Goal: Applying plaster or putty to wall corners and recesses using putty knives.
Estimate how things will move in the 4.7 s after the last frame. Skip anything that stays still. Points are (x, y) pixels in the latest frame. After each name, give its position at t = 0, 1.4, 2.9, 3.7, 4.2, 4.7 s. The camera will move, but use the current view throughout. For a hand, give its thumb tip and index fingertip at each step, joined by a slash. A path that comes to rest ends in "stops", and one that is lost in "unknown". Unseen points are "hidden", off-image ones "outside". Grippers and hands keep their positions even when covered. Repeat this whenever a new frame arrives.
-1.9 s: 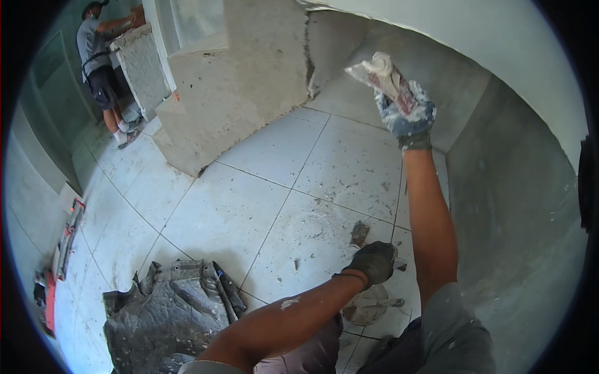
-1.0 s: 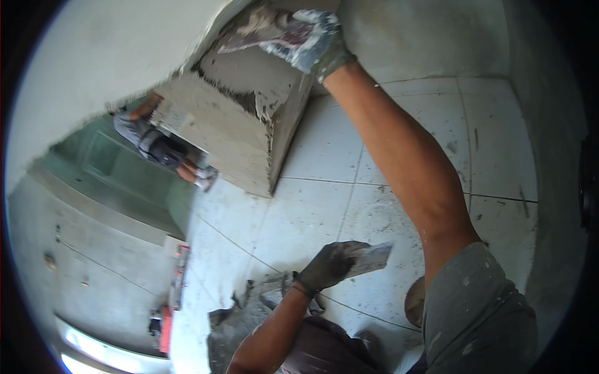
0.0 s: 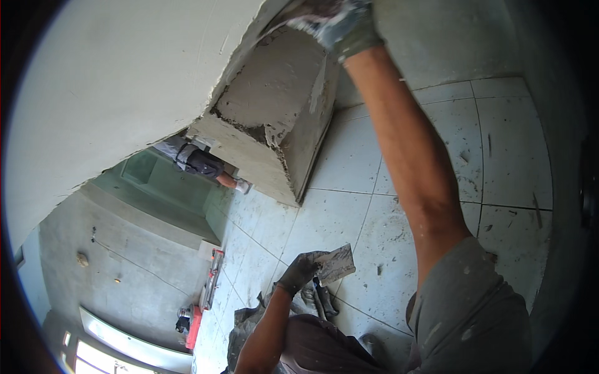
red plastic putty scraper: (304, 13) (257, 88) (289, 39) (260, 59) (307, 42) (267, 62)
left hand: (324, 262)/(327, 256) (313, 270)/(318, 261) (329, 262)/(336, 252) (328, 262)/(336, 253) (318, 266)/(324, 255) (311, 268)/(318, 258)
right hand: outside (280, 69)/(270, 68) (317, 33)/(305, 27) (284, 29)/(271, 28) (312, 45)/(319, 33) (260, 72)/(267, 55)

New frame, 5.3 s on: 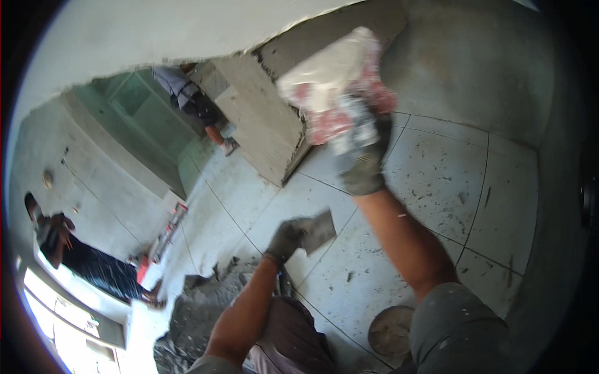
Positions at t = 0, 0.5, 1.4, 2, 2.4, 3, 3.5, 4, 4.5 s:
red plastic putty scraper: (335, 86) (363, 130) (283, 165) (269, 178) (293, 203) (268, 208) (281, 213) (267, 221) (313, 189)
wide metal putty blade: (316, 231) (282, 201) (266, 244) (261, 236) (207, 221) (231, 214) (229, 216) (227, 216) (241, 220)
left hand: (301, 232)/(307, 225) (270, 222)/(273, 207) (238, 274)/(245, 256) (237, 262)/(244, 249) (224, 265)/(206, 251) (230, 267)/(216, 248) (224, 259)/(221, 244) (235, 248)/(228, 233) (222, 240)/(225, 229)
right hand: (350, 99)/(349, 89) (392, 129)/(380, 119) (319, 179)/(303, 161) (299, 219)/(281, 187) (323, 190)/(302, 184) (295, 228)/(285, 199) (302, 231)/(292, 206) (285, 218)/(280, 205) (335, 181)/(324, 168)

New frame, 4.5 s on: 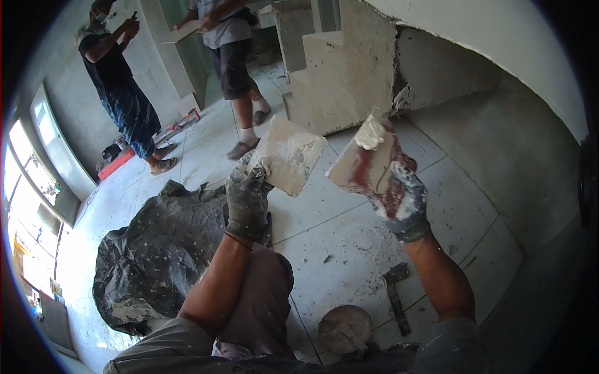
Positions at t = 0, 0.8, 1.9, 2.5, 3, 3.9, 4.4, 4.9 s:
red plastic putty scraper: (373, 166) (324, 176) (348, 130) (384, 111) (369, 184) (445, 83) (421, 60) (414, 113)
wide metal putty blade: (288, 155) (245, 141) (274, 162) (295, 185) (273, 138) (357, 240) (333, 280) (318, 276)
left hand: (259, 164)/(265, 155) (269, 186)/(265, 167) (283, 188)/(288, 174) (279, 209)/(280, 188) (267, 188)/(271, 167) (343, 247)/(355, 243) (315, 274)/(335, 276) (297, 268)/(315, 270)
right hand: (397, 172)/(390, 155) (365, 178)/(343, 164) (369, 146)/(366, 132) (398, 142)/(395, 120) (387, 190)/(378, 177) (456, 109)/(454, 84) (432, 73)/(420, 52) (418, 122)/(414, 107)

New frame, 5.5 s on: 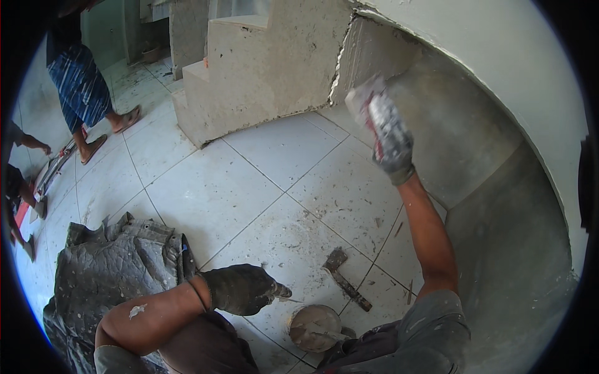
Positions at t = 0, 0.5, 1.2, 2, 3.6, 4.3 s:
red plastic putty scraper: (369, 108) (374, 50) (345, 125) (372, 165) (346, 133) (306, 117)
wide metal putty blade: (285, 297) (277, 296) (288, 283) (336, 213) (216, 247) (170, 272)
left hand: (270, 301)/(294, 292) (262, 299)/(287, 292) (270, 284)/(294, 280) (306, 225)/(316, 205) (203, 257)/(209, 248) (146, 282)/(154, 272)
right hand: (379, 125)/(373, 106) (378, 70)/(379, 45) (357, 140)/(353, 121) (387, 162)/(375, 157) (364, 129)/(354, 119) (304, 125)/(309, 115)

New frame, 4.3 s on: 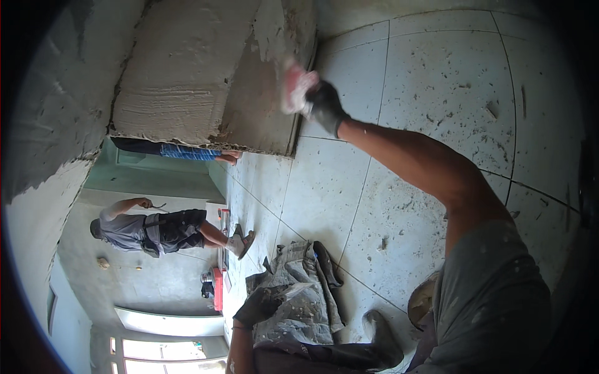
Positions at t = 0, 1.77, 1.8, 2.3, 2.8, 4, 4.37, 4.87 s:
red plastic putty scraper: (297, 87) (379, 164) (383, 168) (418, 257) (433, 238) (473, 225) (465, 221) (399, 232)
small plaster-covered scooping trowel: (454, 312) (454, 312) (454, 312) (453, 314) (483, 270) (477, 296) (476, 295) (465, 273)
left hand: (275, 305)/(280, 296) (396, 177)/(384, 154) (408, 182)/(384, 159) (407, 261)/(421, 250) (427, 238)/(437, 232) (471, 224)/(476, 218) (461, 222)/(468, 212) (388, 245)/(405, 235)
right hand: (303, 97)/(298, 81) (497, 216)/(490, 211) (500, 221)/(493, 215) (455, 308)/(454, 300) (505, 265)/(501, 254) (498, 285)/(495, 278) (503, 263)/(500, 259) (507, 262)/(496, 241)

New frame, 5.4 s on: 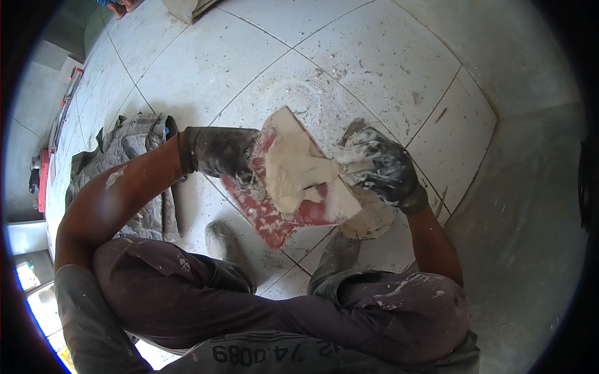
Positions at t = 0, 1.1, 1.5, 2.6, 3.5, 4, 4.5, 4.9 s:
red plastic putty scraper: (288, 182) (308, 104) (343, 97) (486, 121) (440, 131) (446, 125) (437, 117) (418, 106)
wide metal putty blade: hidden hidden (298, 71) (420, 123) (427, 60) (379, 88) (395, 61) (381, 60)
small plaster-covered scooping trowel: (332, 164) (400, 214) stops
left hand: (280, 188)/(299, 178) (279, 146)/(307, 134) (271, 100)/(295, 87) (390, 114)/(399, 106) (396, 84)/(406, 65) (375, 113)/(376, 98) (384, 117)/(389, 100) (374, 101)/(376, 98)
right hand: (359, 179)/(353, 157) (350, 153)/(334, 123) (385, 153)/(356, 110) (486, 169)/(487, 139) (457, 162)/(453, 145) (467, 154)/(470, 125) (450, 142)/(457, 125) (444, 151)/(437, 126)

